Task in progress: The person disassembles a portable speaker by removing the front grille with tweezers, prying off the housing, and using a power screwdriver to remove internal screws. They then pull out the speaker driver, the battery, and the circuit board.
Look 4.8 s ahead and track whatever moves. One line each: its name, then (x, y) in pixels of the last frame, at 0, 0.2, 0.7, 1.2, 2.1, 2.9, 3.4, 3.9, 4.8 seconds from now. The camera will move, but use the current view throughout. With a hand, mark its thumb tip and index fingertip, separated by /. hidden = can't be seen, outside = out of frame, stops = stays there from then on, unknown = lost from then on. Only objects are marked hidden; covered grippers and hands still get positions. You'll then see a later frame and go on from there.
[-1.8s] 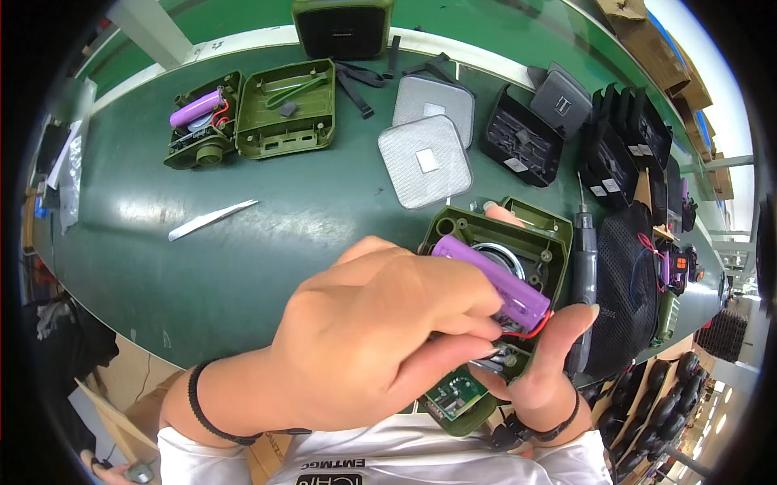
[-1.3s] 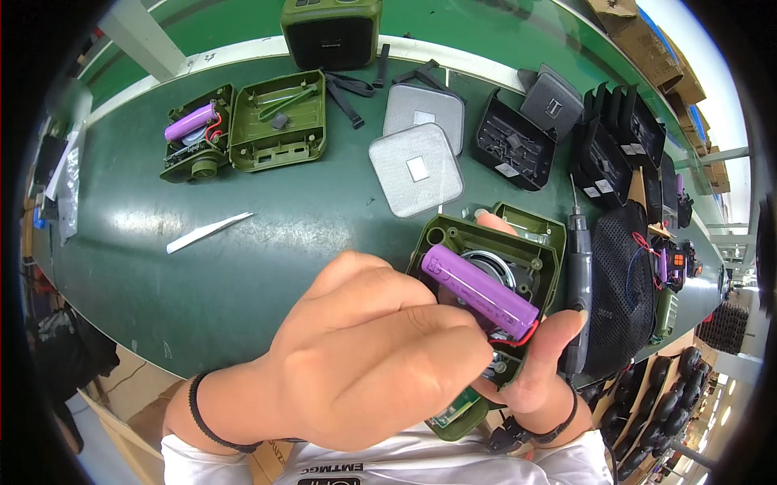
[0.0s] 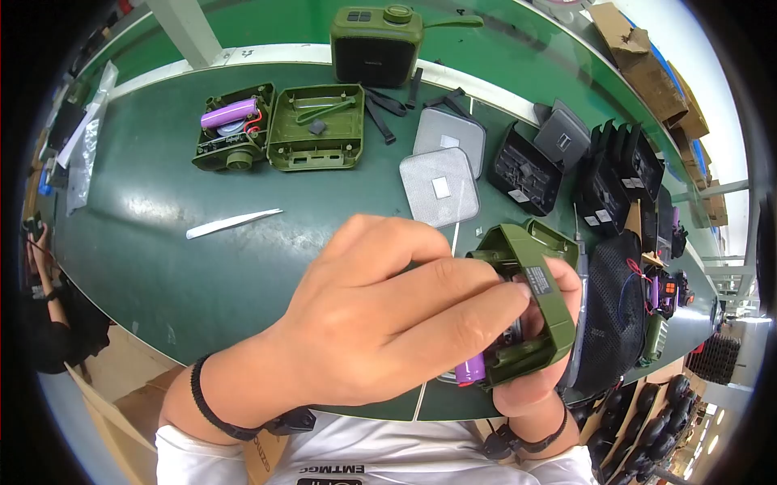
olive green speaker housing with round opening: (528, 303) (535, 304) (560, 326) (561, 307) (560, 313) (541, 312) (532, 309) (529, 307) (515, 308)
round black speaker driver: (510, 325) (506, 310) (503, 334) (504, 319) (479, 333) (473, 326) (469, 322) (474, 320) (463, 342)
purple cylindrical battery: (470, 366) (467, 366) (481, 388) (503, 368) (499, 384) (498, 384) (494, 383) (498, 379) (495, 364)
green circuit board on olive panel: hidden hidden hidden hidden (516, 379) (512, 382) (508, 383) (500, 382) (496, 392)
left hand: (449, 328)/(496, 298) (447, 340)/(503, 309) (457, 343)/(494, 323) (487, 379)/(482, 318) (469, 377)/(484, 277) (477, 377)/(482, 260) (476, 376)/(474, 268) (482, 423)/(468, 269) (478, 392)/(511, 300)
right hand: (545, 400)/(538, 247) (563, 405)/(546, 260) (585, 402)/(565, 275) (609, 362)/(546, 296) (603, 396)/(495, 337) (611, 332)/(493, 308) (600, 325)/(492, 286) (604, 316)/(497, 278) (585, 286)/(484, 293)

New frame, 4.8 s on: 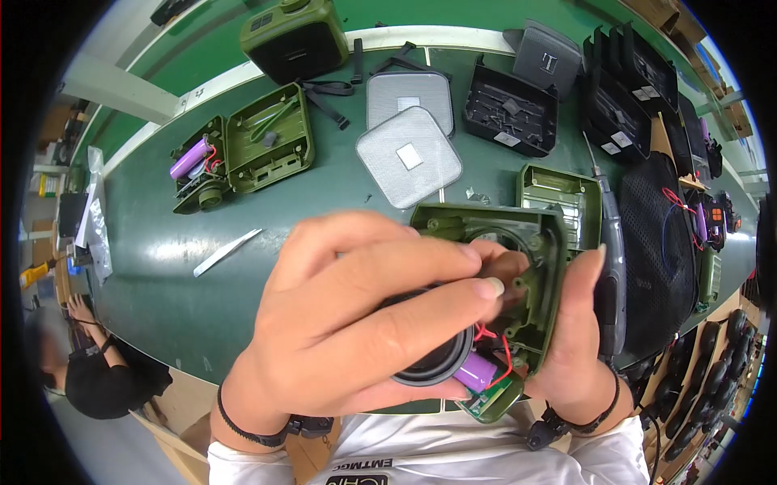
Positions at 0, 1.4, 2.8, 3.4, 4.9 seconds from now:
olive green speaker housing with round opening: (510, 285) (532, 270) (561, 256) (566, 278) (564, 310)
round black speaker driver: (427, 346) (548, 268) (584, 243) (599, 262) (595, 293)
purple cylindrical battery: (474, 370) (531, 331) (541, 260) (553, 285) (547, 319)
green circuit board on olive panel: (492, 395) (506, 405) (471, 329) (449, 390) (455, 424)
left hand: (469, 396)/(474, 289) (441, 385)/(452, 401) (490, 406)/(408, 250) outside/(387, 335) outside/(415, 366)
right hand: (601, 240)/(469, 272) (646, 242)/(472, 236) (648, 306)/(539, 203) (673, 336)/(536, 214) (602, 289)/(498, 249)

